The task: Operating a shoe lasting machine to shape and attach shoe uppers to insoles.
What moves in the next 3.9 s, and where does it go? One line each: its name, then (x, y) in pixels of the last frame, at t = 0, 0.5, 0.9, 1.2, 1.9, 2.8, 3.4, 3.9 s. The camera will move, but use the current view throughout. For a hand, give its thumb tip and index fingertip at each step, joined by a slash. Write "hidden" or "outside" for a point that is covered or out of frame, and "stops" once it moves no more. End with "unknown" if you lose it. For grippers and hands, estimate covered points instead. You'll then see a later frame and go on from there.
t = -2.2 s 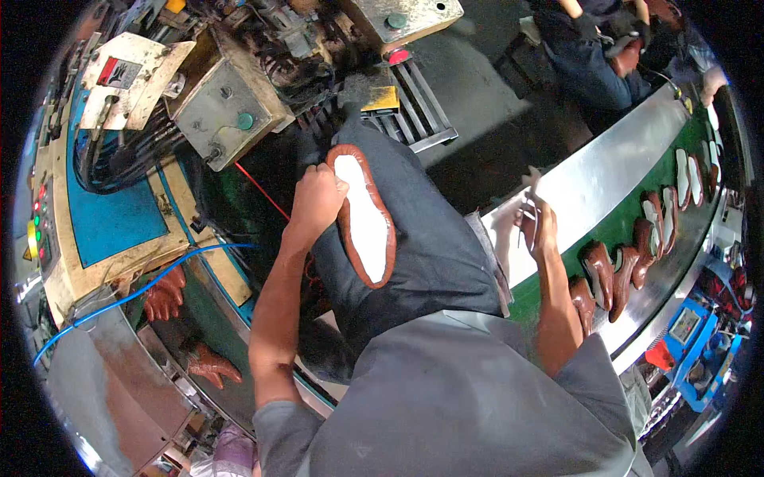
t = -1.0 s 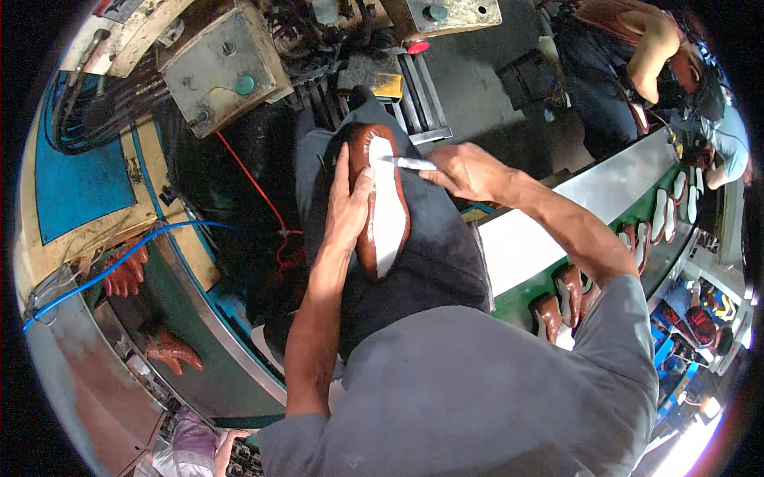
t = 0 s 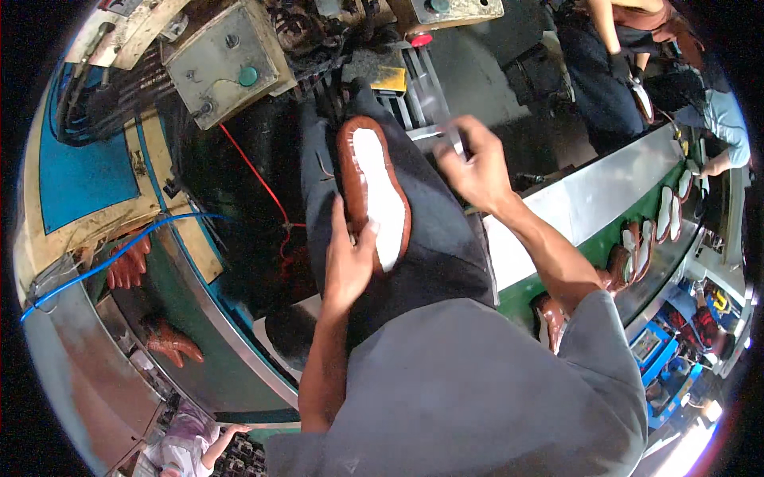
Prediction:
metal lasting pliers: (439, 132) (393, 155) (356, 140) (425, 159) (536, 212) (528, 227) stops
brown shoe with white insole: (375, 194) (370, 204) (346, 202) (246, 274) (184, 353) hidden hidden hidden
brown shoe with white insole: (549, 320) (549, 320) (549, 320) hidden hidden (531, 314) (552, 244) (426, 219)
left hand: (382, 225)/(340, 192) (373, 212)/(343, 183) (362, 213)/(328, 183) (262, 279)/(236, 261) (222, 284)/(213, 274) (374, 143)/(383, 130) (555, 176)/(566, 152) (384, 136)/(386, 123)
right hand: (440, 148)/(444, 133) (415, 177)/(420, 162) (398, 154)/(397, 138) (449, 161)/(447, 153) (543, 207)/(542, 199) (517, 334)/(547, 321) (521, 249)/(539, 217) (419, 229)/(430, 183)

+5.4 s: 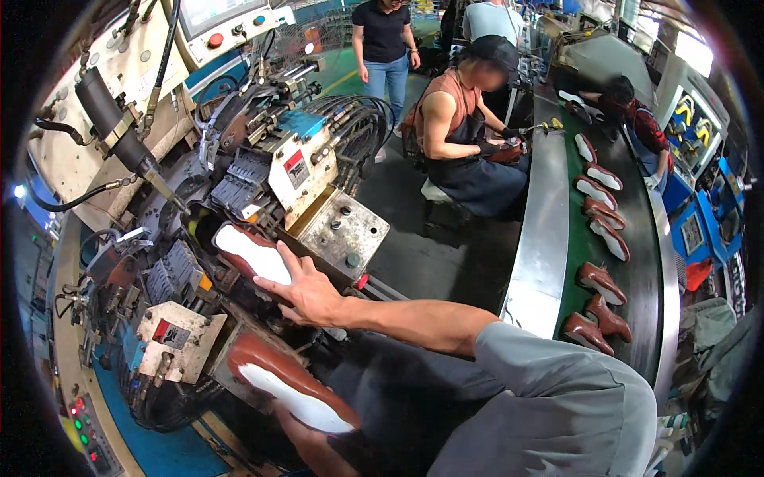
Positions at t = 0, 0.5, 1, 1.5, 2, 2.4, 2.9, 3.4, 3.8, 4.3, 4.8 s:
metal lasting pliers: (512, 329) (512, 329) (512, 329) (512, 329) (512, 329) (514, 318) (463, 337) (409, 369) (413, 363) (412, 358) (400, 362)
brown shoe with white insole: (292, 386) (350, 419) (332, 396) (324, 377) (401, 393) (407, 398) stops
brown shoe with white insole: (255, 259) (255, 275) (231, 263) (254, 280) (280, 297) (303, 310) stops
left hand: (263, 405)/(280, 378) (338, 433)/(331, 416) (344, 407)/(303, 399) (343, 389)/(298, 387) (393, 392)/(374, 386) (382, 381)/(372, 384) (384, 386)/(371, 383) (408, 385)/(371, 378) (391, 378)/(369, 372) (394, 379)/(367, 372) (399, 381)/(366, 377)
right hand: (288, 308)/(257, 281) (286, 325)/(260, 298) (246, 297)/(224, 271) (215, 267)/(207, 249) (458, 310)/(451, 296) (512, 330)/(524, 313) (464, 344)/(467, 353) (428, 367)/(431, 357) (430, 362)/(439, 355) (428, 356)/(438, 345) (413, 368)/(421, 357)

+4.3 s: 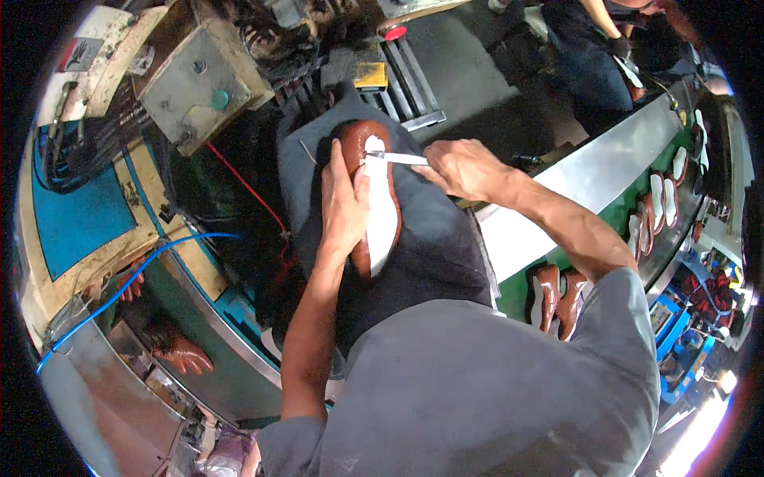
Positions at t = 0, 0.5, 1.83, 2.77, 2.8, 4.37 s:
metal lasting pliers: (402, 159) (383, 155) (355, 145) (400, 137) (378, 156) (528, 200)
brown shoe with white insole: (371, 199) (366, 203) (364, 205) (354, 219) (357, 219) (184, 347)
left hand: (359, 170)/(331, 140) (362, 175)/(326, 146) (375, 220)/(332, 192) (385, 226)/(330, 192) (389, 229)/(334, 194) (202, 257)/(194, 243)
right hand: (421, 169)/(440, 165) (392, 171)/(411, 163) (395, 152)/(392, 131) (401, 159)/(402, 148) (399, 163)/(401, 152) (510, 207)/(520, 201)

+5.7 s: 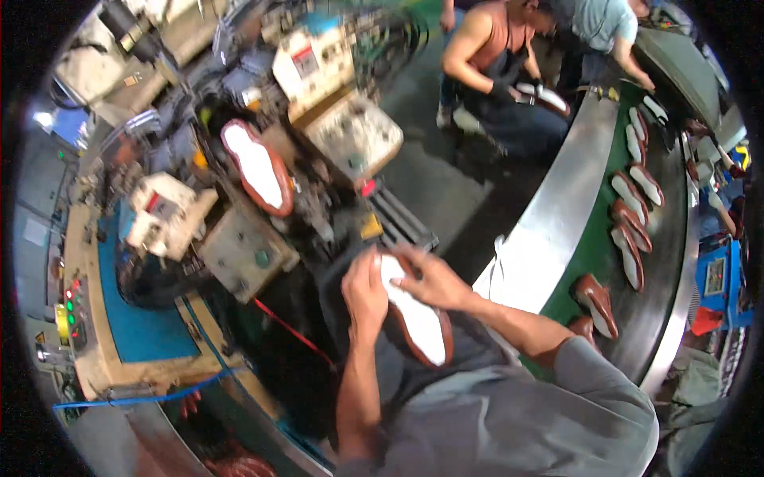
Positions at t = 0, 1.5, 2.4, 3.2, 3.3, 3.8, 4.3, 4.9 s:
brown shoe with white insole: (257, 167) (257, 167) (257, 167) (257, 304) (264, 313) (278, 288) (291, 268) (286, 384)
brown shoe with white insole: (414, 310) (405, 312) (375, 222) (240, 160) (240, 161) (230, 157) (225, 149) (221, 140)
left hand: (374, 260)/(374, 250) (382, 280)/(367, 266) (248, 188)/(249, 185) (250, 326)/(245, 300) (258, 334)/(250, 308) (295, 312)/(249, 295) (289, 287)/(274, 267) (292, 386)/(269, 388)
right hand: (396, 284)/(400, 251) (396, 287)/(397, 264) (418, 284)/(390, 254) (273, 199)/(250, 174) (273, 203)/(251, 178) (255, 193)/(233, 166) (226, 160)/(213, 134) (299, 162)/(276, 151)

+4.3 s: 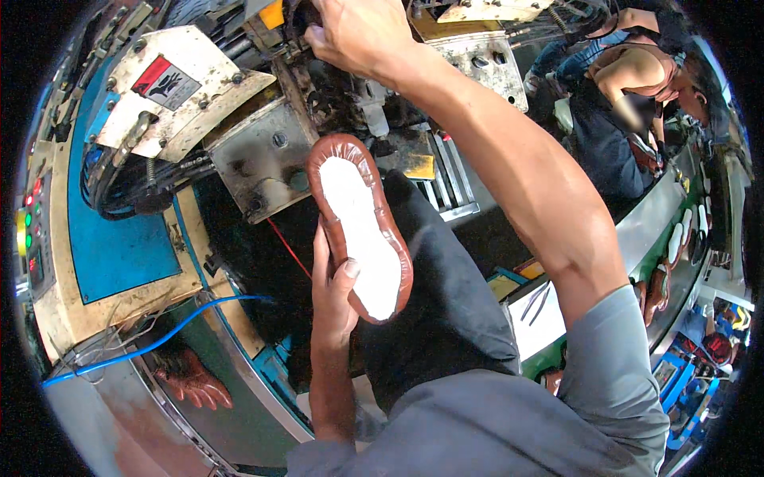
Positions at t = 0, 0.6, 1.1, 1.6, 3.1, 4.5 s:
brown shoe with white insole: (359, 229) (282, 337) (254, 424) hidden hidden hidden
brown shoe with white insole: (369, 52) (400, 83) stops
brown shoe with white insole: hidden hidden hidden (540, 398) (547, 326) (473, 335)
left hand: (358, 267)/(328, 213) (292, 343)/(259, 331) (278, 433)/(259, 424) (259, 354)/(255, 343) (557, 262)/(557, 239) (489, 370)/(497, 316)
right hand: (317, 24)/outside (423, 78)/(403, 47) (529, 212)/(529, 206) (581, 262)/(581, 249) (539, 340)/(541, 305) (455, 313)/(487, 273)

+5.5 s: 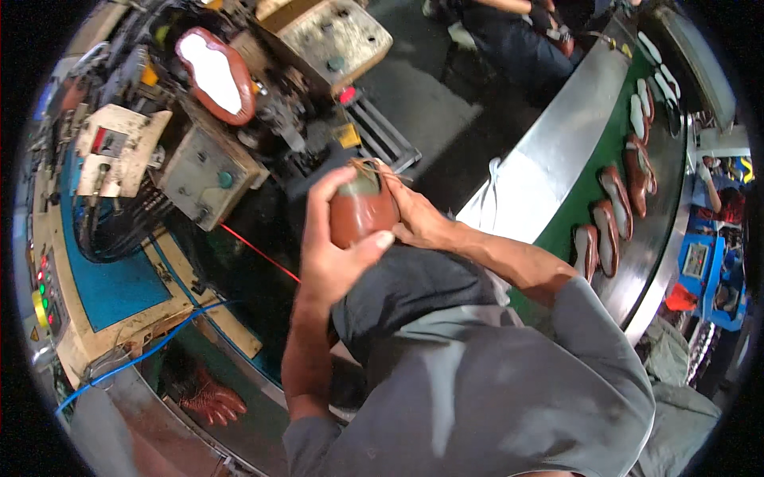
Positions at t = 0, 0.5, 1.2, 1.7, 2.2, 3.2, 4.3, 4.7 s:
brown shoe with white insole: (215, 75) (215, 75) (215, 75) (215, 75) (176, 159) (253, 195) (304, 214) (351, 230)
brown shoe with white insole: (363, 206) (352, 185) (334, 193) (365, 122) (192, 44) (189, 49) (175, 51) (170, 52)
left hand: (378, 234)/(344, 169) (315, 157)/(306, 147) (289, 169)/(292, 166) (202, 109)/(211, 102) (159, 200)/(187, 164) (260, 230)/(224, 209) (311, 220)/(277, 206) (334, 212)/(310, 206)
right hand: (381, 225)/(376, 163) (393, 239)/(359, 211) (375, 240)/(343, 218) (397, 193)/(369, 151) (231, 94)/(201, 64) (192, 81)/(178, 54) (346, 175)/(346, 145) (500, 211)/(517, 198)

